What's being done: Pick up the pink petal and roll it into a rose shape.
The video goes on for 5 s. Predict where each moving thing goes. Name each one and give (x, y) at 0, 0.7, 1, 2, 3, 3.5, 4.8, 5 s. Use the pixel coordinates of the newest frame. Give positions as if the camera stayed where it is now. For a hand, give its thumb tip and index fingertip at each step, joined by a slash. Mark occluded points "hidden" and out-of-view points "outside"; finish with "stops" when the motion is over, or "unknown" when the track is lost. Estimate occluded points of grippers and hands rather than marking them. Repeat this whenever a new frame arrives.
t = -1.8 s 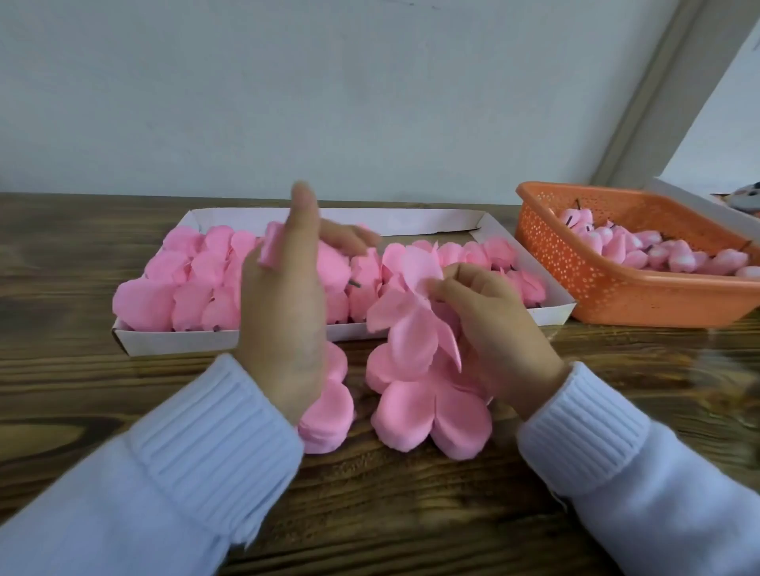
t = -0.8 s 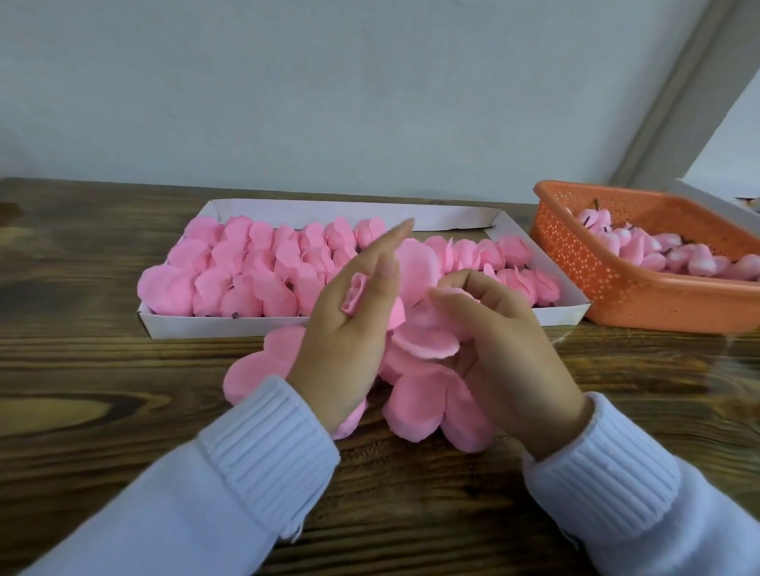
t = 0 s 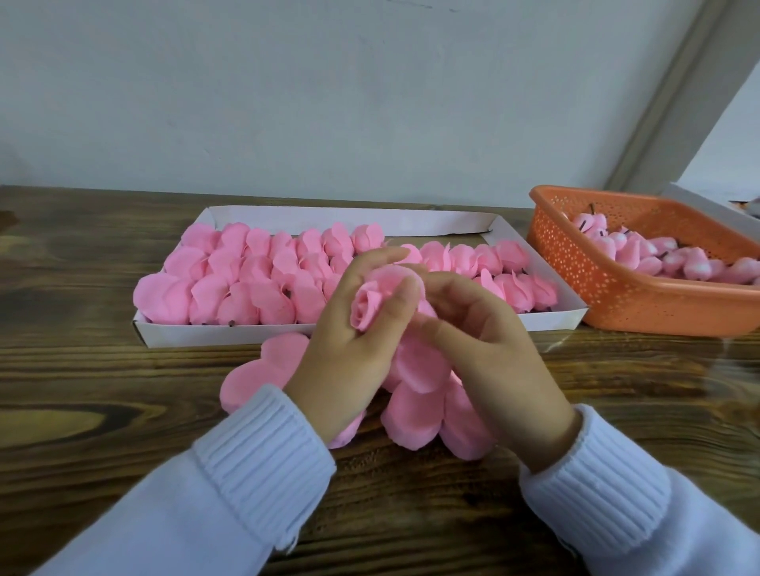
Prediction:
pink rose: (381, 299) (376, 294) (381, 296) (380, 304) (367, 294) (397, 302) (374, 297) (390, 313)
pink five-lobed petal sheet: (420, 344) (420, 344) (421, 354) (416, 375) (419, 348) (438, 365) (424, 330) (436, 339)
left hand: (418, 277)/(424, 261) (397, 277)/(394, 228) (436, 293)/(413, 248) (431, 316)/(450, 280) (433, 279)/(439, 299) (467, 331)/(491, 286) (424, 275)/(458, 280) (442, 310)/(466, 308)
right hand: (399, 317)/(389, 287) (400, 325)/(385, 299) (392, 327)/(386, 296) (400, 330)/(387, 311) (436, 315)/(441, 280) (410, 326)/(382, 299) (437, 291)/(442, 290) (440, 285)/(448, 286)

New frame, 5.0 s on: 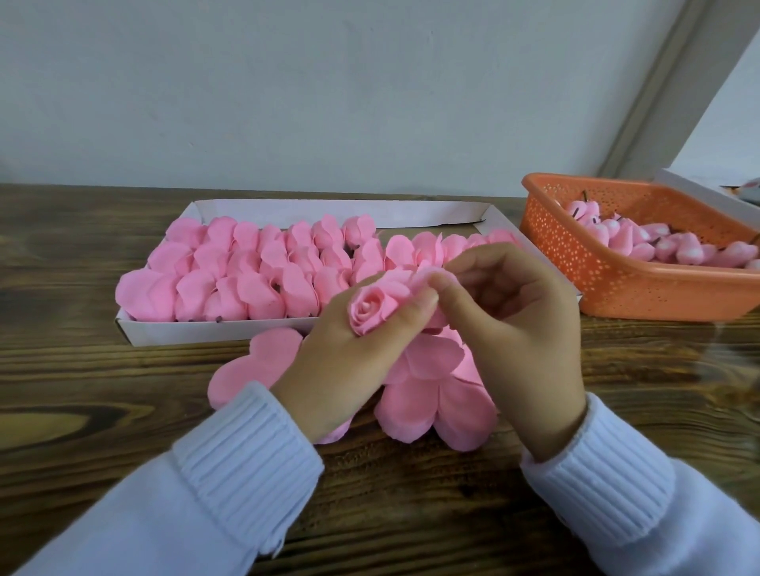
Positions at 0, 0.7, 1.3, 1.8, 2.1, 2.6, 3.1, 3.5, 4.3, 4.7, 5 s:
pink rose: (380, 304) (362, 287) (393, 309) (345, 278) (375, 297) (389, 304) (370, 295) (371, 294) (360, 284) (378, 297) (387, 299)
pink five-lobed petal sheet: (427, 329) (411, 327) (437, 374) (410, 324) (425, 317) (438, 311) (419, 327) (424, 330) (414, 310) (416, 285) hidden
left hand: (432, 299)/(458, 297) (402, 254)/(422, 306) (464, 313)/(480, 304) (392, 251)/(422, 253) (432, 274)/(458, 285) (443, 303)/(460, 309) (429, 268)/(455, 295) (431, 272)/(441, 302) (416, 271)/(430, 297) (430, 290)/(447, 288) (450, 315)/(454, 302)
right hand: (431, 274)/(439, 275) (384, 328)/(395, 292) (404, 334)/(376, 303) (412, 294)/(407, 299) (426, 279)/(429, 280) (439, 269)/(447, 286) (425, 282)/(434, 265) (392, 326)/(390, 285) (408, 299)/(396, 310) (422, 287)/(428, 291) (439, 273)/(439, 278)

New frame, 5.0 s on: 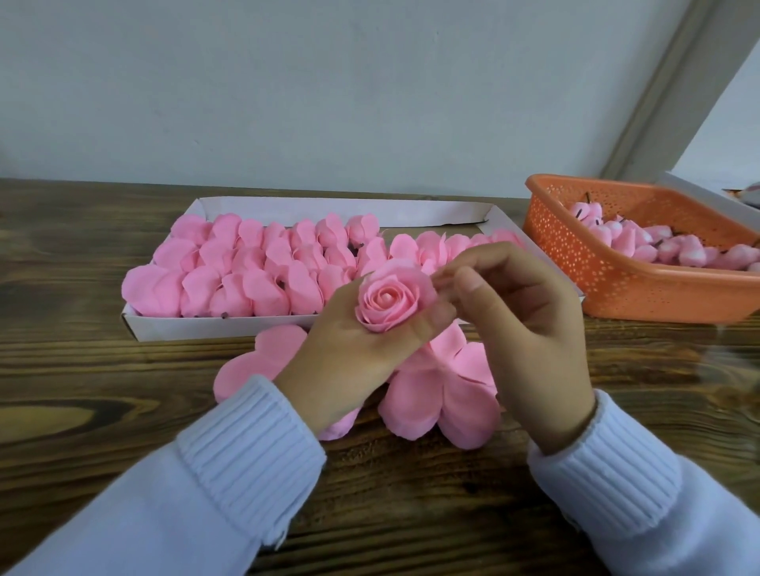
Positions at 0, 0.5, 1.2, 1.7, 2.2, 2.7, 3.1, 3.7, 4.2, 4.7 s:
pink rose: (394, 297) (403, 309) (376, 289) (386, 296) (373, 298) (372, 294) (381, 298) (380, 309) (380, 313) (388, 344)
left hand: (457, 313)/(461, 300) (449, 335)/(462, 314) (437, 285)/(424, 245) (464, 308)/(459, 294) (456, 293)/(438, 320) (450, 284)/(445, 314) (468, 301)/(441, 325) (449, 288)/(442, 332) (428, 267)/(423, 334) (423, 254)/(426, 313)
right hand: (447, 272)/(447, 277) (421, 307)/(394, 273) (403, 315)/(366, 300) (410, 309)/(360, 313) (402, 316)/(370, 322) (391, 323)/(368, 311) (404, 310)/(367, 320) (399, 317)/(366, 338) (399, 318)/(361, 313) (376, 345)/(368, 318)

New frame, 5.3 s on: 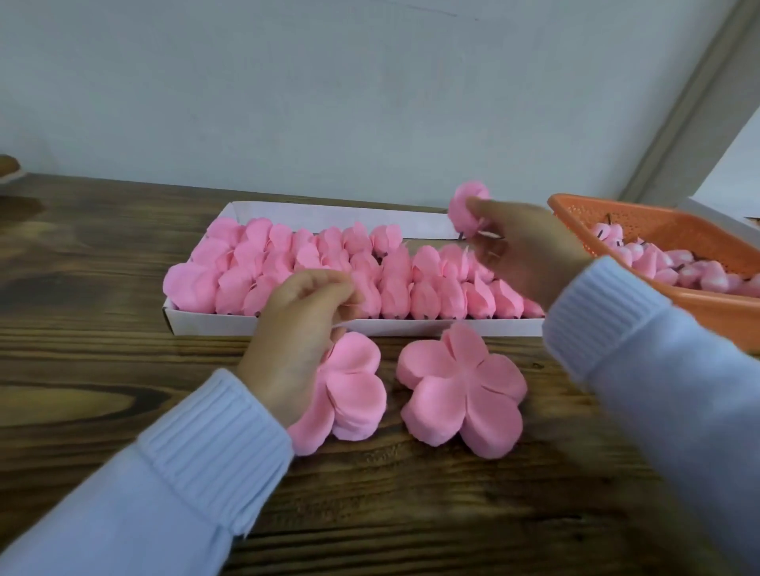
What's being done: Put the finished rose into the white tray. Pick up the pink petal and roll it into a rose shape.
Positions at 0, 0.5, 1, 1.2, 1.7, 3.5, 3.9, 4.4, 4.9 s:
pink rose: (469, 209) (422, 224) (409, 243) (412, 238) (383, 245) (416, 240) stops
left hand: (344, 283)/(354, 276) (360, 299)/(370, 291) (363, 306)/(373, 294) (363, 309)/(373, 298) (373, 313)/(382, 304) (385, 329)/(396, 325) (388, 331)/(398, 329) (392, 336)/(402, 336) (394, 338)/(405, 341)
right hand: (461, 205)/(464, 213) (427, 228)/(423, 232) (406, 238)/(420, 248) (410, 227)/(416, 238) (377, 238)/(389, 247) (611, 293)/(616, 294) (647, 272)/(656, 263) (673, 292)/(659, 276) (689, 283)/(681, 264)

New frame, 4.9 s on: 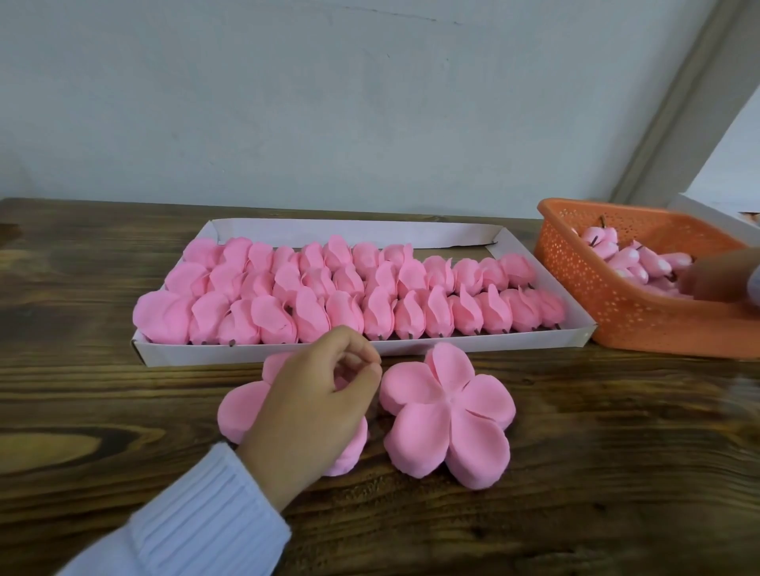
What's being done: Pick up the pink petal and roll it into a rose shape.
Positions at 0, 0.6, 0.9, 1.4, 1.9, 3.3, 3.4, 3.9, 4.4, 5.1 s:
pink rolled bud with stem: hidden (684, 221) (609, 198) (471, 347) (473, 349) (503, 335) (506, 337) (486, 353) (480, 358) (461, 376)
pink five-lobed petal sheet: (449, 405) (449, 405) (449, 405) (449, 405) (449, 405) (442, 381) (425, 389) (428, 386) (431, 386) (444, 397)
left hand: (374, 363)/(384, 367) (376, 366)/(385, 368) (374, 364)/(383, 369) (386, 368)/(397, 357) (412, 376)/(421, 354) (392, 338)/(386, 362) (383, 332)/(377, 364) (361, 325)/(398, 340) (426, 363)/(412, 350) (425, 449)/(476, 377)
right hand: (684, 284)/(675, 265) (663, 217)/(680, 243) (592, 193)/(581, 203) (460, 343)/(443, 346) (466, 348)/(447, 346) (489, 339)/(473, 324) (498, 338)/(471, 328) (465, 368)/(457, 349) (456, 376)/(455, 339) (443, 398)/(432, 369)

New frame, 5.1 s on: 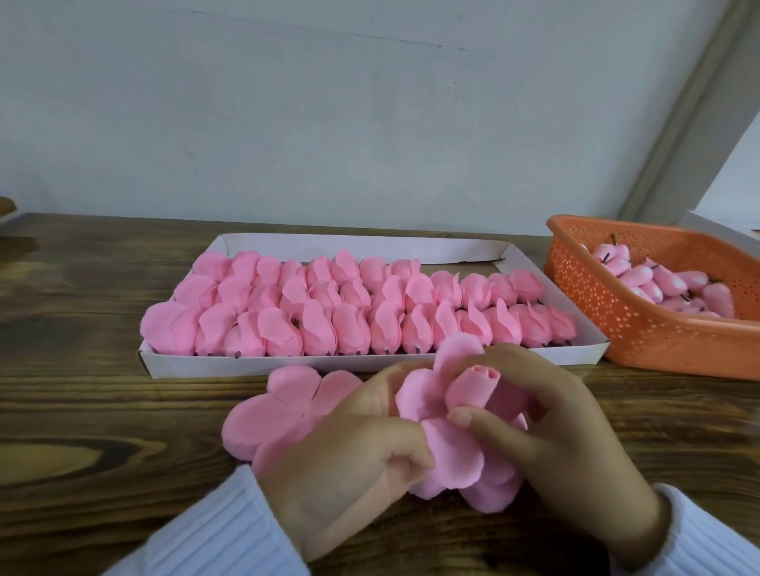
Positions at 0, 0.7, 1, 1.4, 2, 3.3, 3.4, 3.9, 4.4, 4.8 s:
pink rolled bud with stem: (471, 390) (472, 392) (469, 392) (435, 406) (436, 405) (405, 370) (415, 376) (418, 419) (393, 396) (388, 385)
pink five-lobed petal sheet: (454, 412) (449, 417) (462, 411) (460, 424) (465, 438) (440, 407) (447, 416) (460, 459) (444, 439) (452, 432)
left hand: (434, 466)/(487, 391) (407, 381)/(436, 399) (450, 429)/(484, 372) (475, 408)/(488, 367) (486, 407)/(495, 412) (447, 375)/(463, 363) (462, 379)/(475, 370) (513, 448)/(514, 405) (462, 386)/(496, 372) (458, 380)/(476, 363)
right hand: (452, 413)/(441, 383) (456, 408)/(437, 370) (451, 417)/(442, 381) (429, 429)/(422, 385) (459, 392)/(473, 341) (439, 435)/(449, 371) (439, 418)/(450, 368) (441, 449)/(408, 393) (438, 418)/(424, 372) (476, 398)/(465, 396)

